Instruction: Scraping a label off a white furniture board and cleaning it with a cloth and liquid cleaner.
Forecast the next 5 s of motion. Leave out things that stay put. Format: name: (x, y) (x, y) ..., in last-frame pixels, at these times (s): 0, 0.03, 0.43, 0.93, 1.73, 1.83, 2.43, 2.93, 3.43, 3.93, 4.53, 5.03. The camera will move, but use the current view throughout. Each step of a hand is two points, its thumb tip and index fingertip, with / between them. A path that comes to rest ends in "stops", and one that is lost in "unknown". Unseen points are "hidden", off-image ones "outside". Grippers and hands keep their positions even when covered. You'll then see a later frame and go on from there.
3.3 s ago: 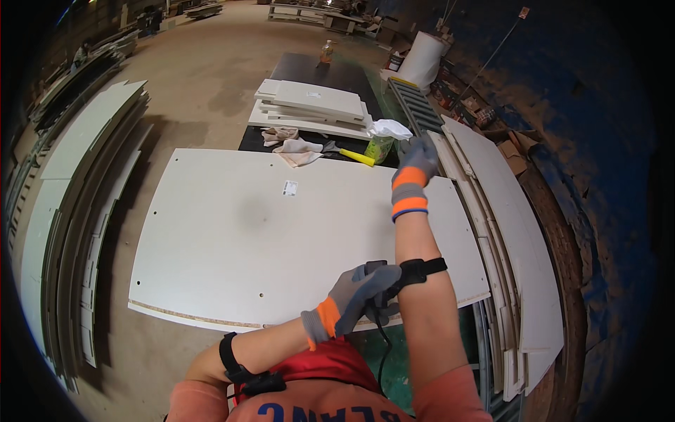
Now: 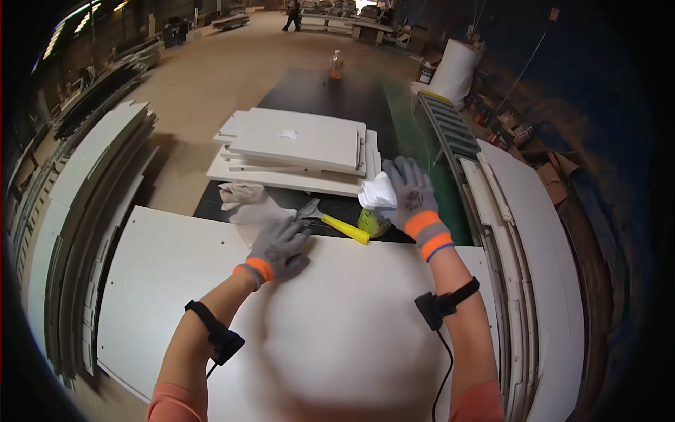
white cloth: (378, 193) (377, 194) (420, 181) (418, 234) (361, 286) (374, 299) (422, 244) (421, 242) (412, 257) (424, 263) (429, 265) (443, 238)
green cleaner bottle with yellow cap: (372, 222) (372, 222) (372, 222) (372, 222) (372, 222) (372, 222) (372, 222) (389, 221) (382, 218) (387, 223) (392, 240) (347, 206)
yellow-handled scraper: (335, 224) (335, 224) (336, 225) (328, 204) (315, 204) stops
left hand: (301, 257)/(304, 225) (310, 255)/(316, 225) (320, 226)/(328, 211) (330, 218)/(328, 196) (352, 301)/(371, 287) (370, 298)/(383, 296) (357, 235)/(324, 193) (377, 229)/(387, 203) (371, 232)/(399, 216) (378, 237)/(405, 225) (385, 253)/(408, 239) (354, 215)/(343, 191)
right hand: (385, 212)/(393, 169) (382, 212)/(387, 172) (439, 180)/(429, 172) (442, 235)/(426, 222) (377, 288)/(394, 254) (370, 299)/(370, 275) (424, 241)/(418, 235) (435, 234)/(415, 230) (441, 247)/(416, 239) (454, 255)/(427, 244) (449, 261)/(428, 245) (446, 231)/(436, 234)

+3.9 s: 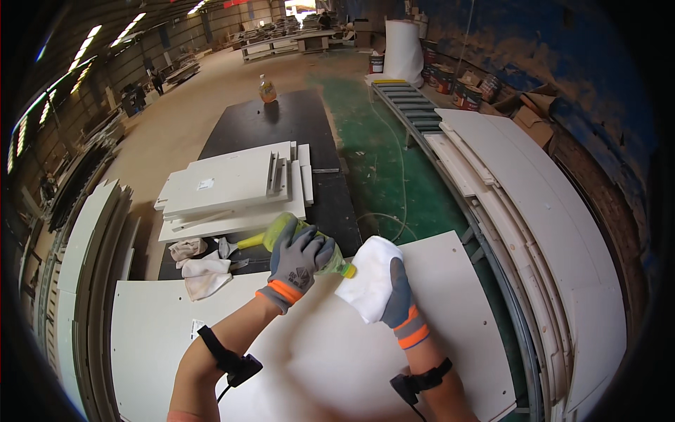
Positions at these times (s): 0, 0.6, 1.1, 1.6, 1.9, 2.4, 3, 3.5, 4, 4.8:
white cloth: (370, 277) (375, 278) (393, 239) (447, 226) (424, 287) (482, 331) (472, 419) (489, 409) (484, 393) (458, 257)
green cleaner bottle with yellow cap: (308, 246) (315, 264) (276, 236) (289, 230) stops
left hand: (311, 262)/(334, 242) (321, 277)/(339, 256) (290, 242)/(273, 220) (292, 301)/(280, 268) unknown
right hand: (402, 260)/(373, 252) (394, 269)/(372, 255) (390, 233)/(387, 236) (432, 241)/(449, 227) (421, 296)/(436, 268) (475, 347)/(489, 323) (458, 419)/(487, 403) (475, 406)/(496, 396) (467, 404)/(490, 381) (448, 269)/(462, 250)

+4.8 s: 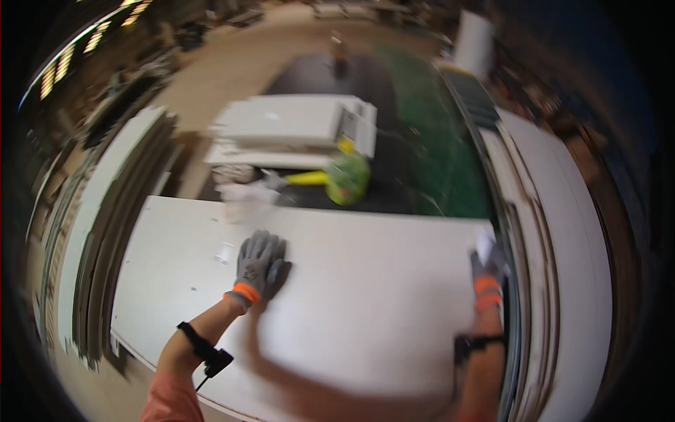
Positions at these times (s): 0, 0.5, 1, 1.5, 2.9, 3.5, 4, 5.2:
white cloth: (485, 248) (340, 230) (312, 212) (263, 229) (144, 273) (141, 235) (143, 252) (147, 230)
left hand: (286, 268)/(280, 242) (247, 209)/(248, 200) (125, 293)/(131, 307) (123, 324)/(134, 342) (139, 334)/(152, 351) (143, 337)/(154, 350) (144, 338)/(151, 348) (135, 331)/(145, 351)
right hand: (473, 256)/(490, 243) (335, 246)/(351, 221) (304, 223)/(320, 201) (253, 242)/(274, 220) (143, 280)/(143, 258) (140, 252)/(142, 230) (143, 270)/(145, 248) (145, 243)/(149, 222)

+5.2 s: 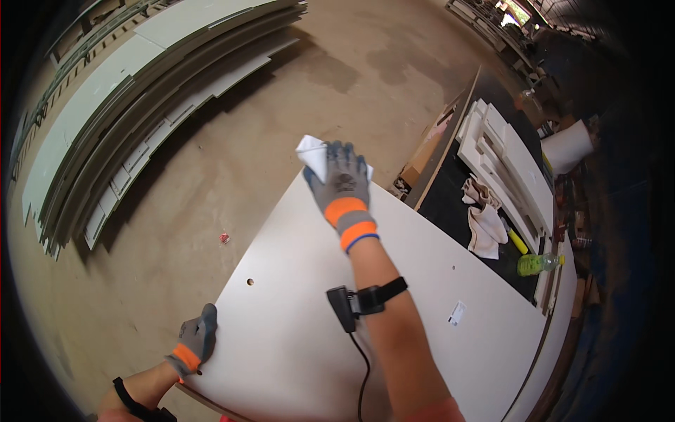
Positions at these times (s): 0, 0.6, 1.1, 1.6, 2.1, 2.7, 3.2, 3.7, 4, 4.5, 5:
white cloth: (320, 157) (324, 191) (243, 264) (209, 313) (208, 326) (219, 413) (248, 405) outside outside outside (371, 384)
left hand: (209, 308)/(209, 335) (206, 300)/(217, 314) (164, 361)/(198, 366) (163, 367)/(197, 365) (163, 376)/(190, 373) (177, 396)/(191, 400) (205, 295)/(213, 284) (265, 344)/(249, 319) (368, 373)/(376, 351) (185, 313)/(168, 292) (175, 300)/(178, 303)
right hand: (306, 176)/(331, 147) (310, 218)/(331, 184) (244, 286)/(250, 250) (209, 338)/(198, 309) (217, 354)/(203, 328) outside/(206, 403) (265, 417)/(240, 398) outside outside outside/(386, 419) (362, 396)/(386, 380)

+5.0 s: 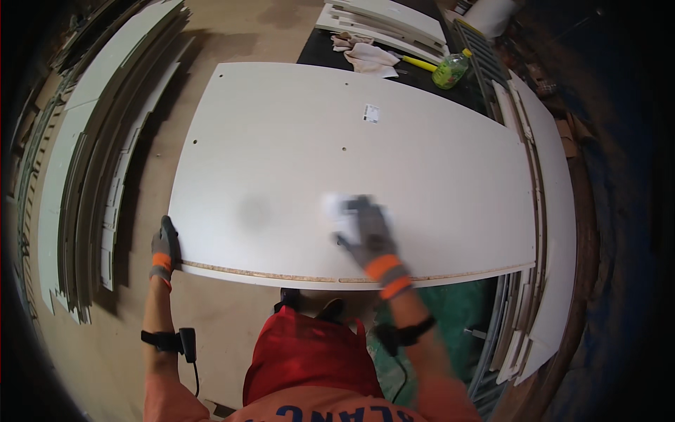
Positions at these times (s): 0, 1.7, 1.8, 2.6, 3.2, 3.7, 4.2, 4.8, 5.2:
white cloth: (344, 216) (531, 253) (477, 262) (488, 274) (521, 255) (444, 172) (486, 42) (473, 58) (473, 58)
stained pale pink rag: (372, 59) (372, 59) (372, 59) (372, 59) (372, 59) (372, 59) (372, 59) (372, 55) (367, 43)
left hand: (167, 215)/(175, 230) (397, 236)/(395, 209) (396, 236)/(395, 208) (392, 234)/(389, 206) (396, 240)/(391, 210) (366, 234)/(351, 209) (351, 69)/(346, 53) (360, 58)/(358, 57) (359, 47)/(356, 45)
right hand: (343, 235)/(356, 207) (528, 258)/(526, 252) (478, 270)/(488, 251) (492, 282)/(506, 267) (516, 263)/(529, 251) (450, 185)/(452, 165) (486, 58)/(497, 45) (462, 70)/(468, 47) (405, 83)/(403, 80)

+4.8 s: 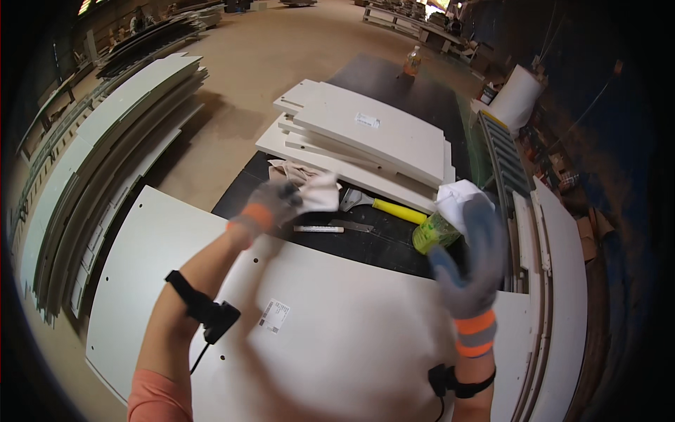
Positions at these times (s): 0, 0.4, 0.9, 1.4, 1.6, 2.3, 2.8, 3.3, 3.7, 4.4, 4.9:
stained pale pink rag: (316, 194) (307, 177) (311, 189) (308, 199) stops
small metal blade: (352, 225) (350, 226) (404, 263) (442, 272) (441, 267) hidden hidden hidden hidden hidden hidden
white crayon stick: (319, 229) (319, 229) (319, 229) (292, 275) (282, 294) (247, 355) outside hidden hidden hidden hidden
left hand: (294, 201)/(294, 198) (289, 187)/(287, 183) (329, 226)/(335, 209) (346, 247)/(338, 237) (337, 246)/(337, 235) (273, 393)/(274, 369) outside unknown
right hand: (434, 252)/(456, 208) (360, 239)/(361, 232) (417, 268)/(414, 266) (447, 277)/(454, 268) (451, 272)/(472, 252) (501, 276)/(500, 263) (369, 415)/(349, 384) unknown

